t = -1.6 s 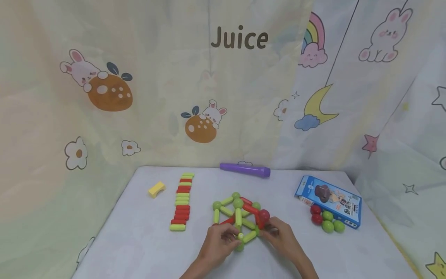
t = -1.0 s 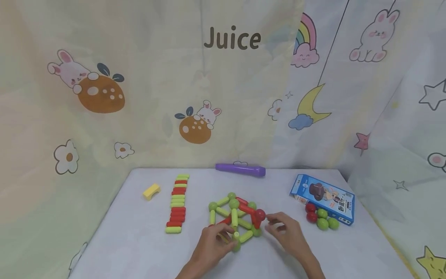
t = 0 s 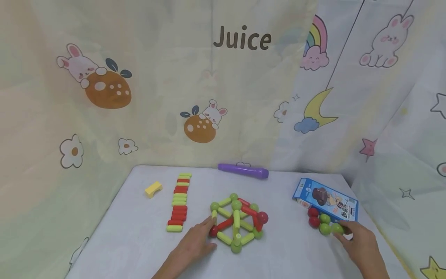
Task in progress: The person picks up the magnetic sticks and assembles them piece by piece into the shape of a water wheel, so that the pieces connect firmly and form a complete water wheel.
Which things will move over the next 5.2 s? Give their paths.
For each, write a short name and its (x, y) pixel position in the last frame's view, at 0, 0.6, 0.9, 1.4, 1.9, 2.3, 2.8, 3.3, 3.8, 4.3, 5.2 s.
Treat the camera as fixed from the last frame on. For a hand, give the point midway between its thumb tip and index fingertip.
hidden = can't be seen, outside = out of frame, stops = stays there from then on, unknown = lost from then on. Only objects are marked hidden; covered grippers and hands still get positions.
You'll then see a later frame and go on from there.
green magnetic ball: (337, 229) (239, 235) (239, 234) (238, 232) (238, 232) (242, 235) stops
green magnetic stick: (174, 229) (174, 229) (174, 229) (174, 229) (174, 229) (174, 229) (177, 229) (174, 231) (200, 228) (227, 215) (228, 214)
left hand: (218, 234) (220, 236) (220, 236) (220, 236) (220, 236) (222, 241) (183, 231) (172, 236) (201, 233) (228, 219) (179, 229)
right hand: (337, 230) (241, 239) (240, 236) (239, 230) (239, 230) (241, 250) stops

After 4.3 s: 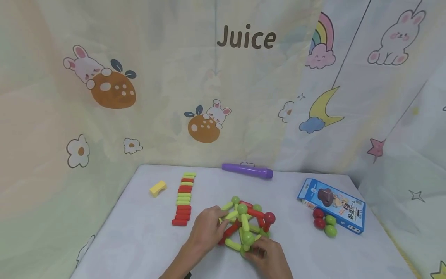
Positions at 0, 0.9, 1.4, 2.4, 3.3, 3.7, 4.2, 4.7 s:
green magnetic ball: (248, 238) (248, 238) (248, 238) (260, 234) (272, 226) stops
green magnetic ball: (330, 230) (330, 230) (330, 230) (330, 230) (330, 229) (327, 229) (250, 239) (248, 238)
green magnetic stick: (231, 215) (232, 214) (232, 214) (238, 216) (244, 222) stops
red magnetic stick: (180, 223) (181, 223) (205, 230) (230, 236) (246, 245) stops
left hand: (232, 220) (183, 228) (210, 235) (226, 230) (227, 244) (227, 245) (227, 245) (234, 235)
right hand: (245, 253) (246, 253) (245, 254) (255, 250) (332, 231) (328, 230) (252, 241) (249, 238)

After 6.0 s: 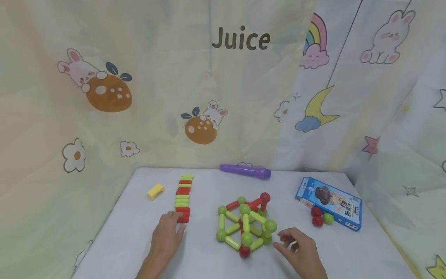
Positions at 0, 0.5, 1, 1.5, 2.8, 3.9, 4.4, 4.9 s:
red and green magnetic wheel structure: (245, 224) (245, 224) (246, 224) (246, 224) (246, 221) (243, 215) (242, 213) (239, 218)
green magnetic ball: (271, 226) (271, 226) (271, 226) (271, 226) (272, 218) (268, 205) (265, 201) (260, 197)
green magnetic ball: (247, 239) (247, 239) (247, 239) (247, 239) (252, 234) (257, 225) (256, 222) (266, 221)
green magnetic stick: (246, 223) (246, 223) (246, 223) (246, 223) (249, 220) (248, 212) (248, 210) (252, 215)
red magnetic stick: (183, 220) (183, 222) (201, 224) (230, 215) (234, 213) (234, 211) (234, 210) (241, 222)
red magnetic stick: (184, 216) (184, 216) (184, 216) (184, 216) (185, 223) (227, 229) (229, 231) (243, 245)
left hand: (186, 224) (180, 228) (199, 230) (228, 219) (187, 227) (231, 234) (221, 230) (226, 250)
right hand: (277, 242) (269, 240) (269, 240) (268, 240) (269, 233) (266, 220) (263, 215) (298, 211)

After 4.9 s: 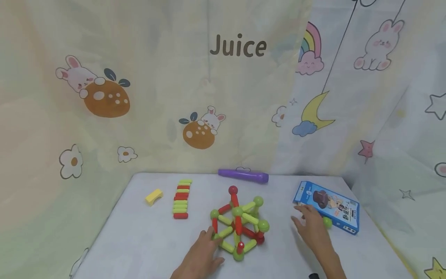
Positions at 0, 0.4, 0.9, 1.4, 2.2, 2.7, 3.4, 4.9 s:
green magnetic ball: (259, 201) (259, 201) (259, 201) (259, 201) (259, 201) (261, 203) (267, 226) (253, 233)
green magnetic ball: (263, 226) (263, 226) (263, 226) (263, 226) (263, 226) (266, 228) (243, 239) (225, 235)
red magnetic ball: (315, 224) (315, 224) (303, 221) (247, 242) (245, 244) (244, 244) (218, 223) (209, 212)
green magnetic stick: (250, 219) (250, 219) (250, 219) (250, 219) (250, 219) (252, 220) (242, 223) (230, 222)
red magnetic stick: (238, 225) (238, 225) (238, 225) (238, 225) (238, 225) (241, 227) (230, 217) (222, 211)
red magnetic stick: (240, 248) (240, 248) (240, 248) (240, 248) (240, 248) (242, 252) (218, 232) (209, 220)
red magnetic stick: (180, 216) (180, 216) (180, 216) (180, 216) (180, 216) (180, 216) (180, 216) (207, 226)
left hand: (226, 255) (228, 261) (228, 260) (228, 261) (224, 260) (225, 255) (218, 229) (204, 226)
right hand: (296, 215) (317, 224) (304, 224) (246, 242) (275, 224) (266, 243) (246, 259) (256, 267)

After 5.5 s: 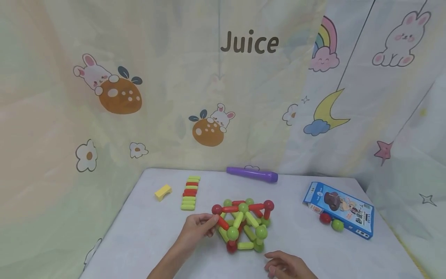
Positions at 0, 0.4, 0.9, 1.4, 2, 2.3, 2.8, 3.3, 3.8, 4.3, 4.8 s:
red magnetic stick: (223, 222) (225, 222) (224, 220) (224, 215) (224, 213) (224, 213) (224, 213) (224, 213) hidden hidden hidden
green magnetic stick: (187, 208) (187, 208) (187, 208) (187, 208) (188, 208) (191, 213) (215, 224) (244, 232) stops
left hand: (221, 219) (224, 221) (213, 219) (216, 218) (183, 212) (187, 216) (212, 228) (240, 235) (242, 235) (243, 234) (239, 231)
right hand: (268, 265) (270, 264) (269, 247) (261, 254) (261, 252) (261, 253) (260, 252) (261, 252) (261, 253) (258, 255) (258, 255)

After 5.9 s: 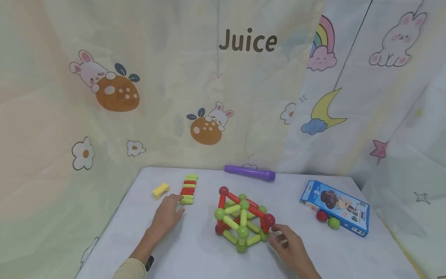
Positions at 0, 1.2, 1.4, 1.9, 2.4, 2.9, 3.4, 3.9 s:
green magnetic ball: (242, 232) (231, 236) hidden hidden hidden (231, 239) (251, 234) (253, 231)
green magnetic ball: (220, 214) (214, 213) hidden hidden hidden (214, 219) (221, 228) (223, 229)
red magnetic ball: (224, 191) (225, 191) (225, 191) (225, 191) (226, 191) (219, 195) (212, 203) (213, 204)
red magnetic stick: (233, 198) (232, 201) (232, 201) (233, 200) (232, 201) (228, 203) (225, 205) (225, 205)
red magnetic stick: (222, 202) (220, 202) (220, 201) (220, 201) (219, 200) (216, 206) (216, 214) (217, 215)
green magnetic stick: (231, 222) (223, 226) hidden hidden hidden (220, 228) (236, 231) (238, 230)
green magnetic stick: (187, 201) (217, 217) (240, 232) (247, 237) (242, 236) (246, 235) (258, 222) (259, 220)
left hand: (184, 206) (213, 224) (235, 238) (243, 240) (238, 235) (227, 227) (229, 235) (207, 209)
right hand: (272, 236) (260, 247) (259, 248) (258, 248) (255, 251) (258, 248) (262, 225) (270, 213)

